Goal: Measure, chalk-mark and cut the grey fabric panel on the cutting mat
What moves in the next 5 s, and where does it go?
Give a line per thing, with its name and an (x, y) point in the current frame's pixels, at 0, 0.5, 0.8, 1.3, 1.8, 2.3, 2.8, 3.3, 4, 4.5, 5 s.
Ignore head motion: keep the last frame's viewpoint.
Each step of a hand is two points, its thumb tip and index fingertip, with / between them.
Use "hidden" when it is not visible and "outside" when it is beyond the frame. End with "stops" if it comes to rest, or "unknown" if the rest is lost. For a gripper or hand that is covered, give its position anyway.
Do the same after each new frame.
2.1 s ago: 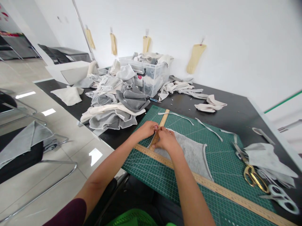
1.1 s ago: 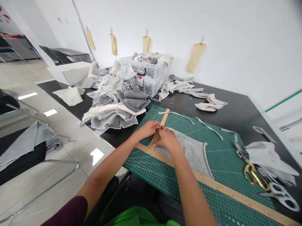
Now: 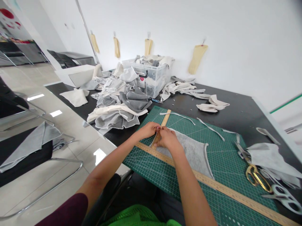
pink tailor's chalk: (157, 129) (156, 132) (156, 132) (155, 133) (156, 133) (157, 133) (153, 138) (152, 141) (151, 144) stops
left hand: (158, 130)/(159, 133) (156, 134)/(157, 136) (157, 133)/(158, 135) (155, 135)/(156, 137) (155, 134)/(156, 137) (156, 135)/(157, 138) (153, 139)/(154, 142) (153, 142)/(153, 145) (152, 146)/(152, 148) (152, 147)/(153, 147) (153, 146)/(153, 144)

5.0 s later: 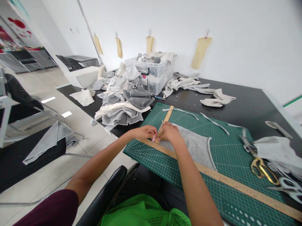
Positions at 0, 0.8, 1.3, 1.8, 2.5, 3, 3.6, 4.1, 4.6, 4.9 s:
pink tailor's chalk: (154, 137) (153, 139) (157, 129) (159, 125) (158, 127) (158, 127) (158, 128) (158, 126) hidden hidden
left hand: (155, 140)/(156, 138) (155, 141)/(155, 142) (158, 129)/(158, 130) (161, 123)/(162, 127) (159, 128)/(160, 129) (158, 128)/(161, 131) (158, 129)/(159, 132) (158, 124)/(160, 128) (170, 165)/(170, 159) (172, 160)/(175, 157)

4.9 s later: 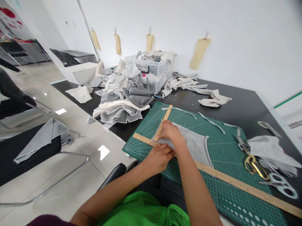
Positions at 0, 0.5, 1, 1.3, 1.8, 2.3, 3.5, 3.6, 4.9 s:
pink tailor's chalk: hidden hidden hidden hidden hidden hidden (175, 146) (175, 145) (198, 147)
left hand: (171, 157)/(174, 154) (169, 157)/(176, 154) (170, 156)/(177, 152) (174, 156)/(176, 153) (173, 154)/(175, 153) (174, 153)/(175, 153) (176, 153)/(176, 153) stops
right hand: (158, 137)/(161, 126) (159, 137)/(161, 127) (159, 137)/(161, 126) (158, 137)/(161, 127) (158, 137)/(161, 127) (158, 137)/(161, 126) (175, 145)/(174, 146) (175, 144)/(175, 147) (201, 145)/(196, 143)

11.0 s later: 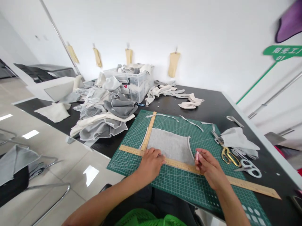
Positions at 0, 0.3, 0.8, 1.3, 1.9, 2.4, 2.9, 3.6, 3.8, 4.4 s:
pink tailor's chalk: (197, 156) (200, 159) (205, 160) (203, 166) hidden hidden hidden hidden hidden hidden
long wooden ruler: (185, 167) (185, 167) (185, 167) (185, 167) (185, 167) (185, 167) (184, 168) (188, 163) (192, 162) (192, 166)
left hand: (164, 161)/(165, 160) (166, 168)/(166, 159) (166, 171)/(167, 158) (167, 172)/(167, 160) (164, 163)/(163, 152) (153, 146)/(151, 142) (148, 143)/(144, 137) (161, 159)/(163, 151) (162, 163)/(161, 156) (168, 158)/(160, 146)
right hand: (197, 154)/(197, 150) (201, 156)/(198, 152) (202, 157)/(200, 160) (198, 164)/(198, 168) (184, 169)/(185, 164) (184, 169)/(183, 164) (185, 168)/(184, 165) (188, 164)/(187, 160) (190, 160)/(191, 157) (190, 162)/(194, 164)

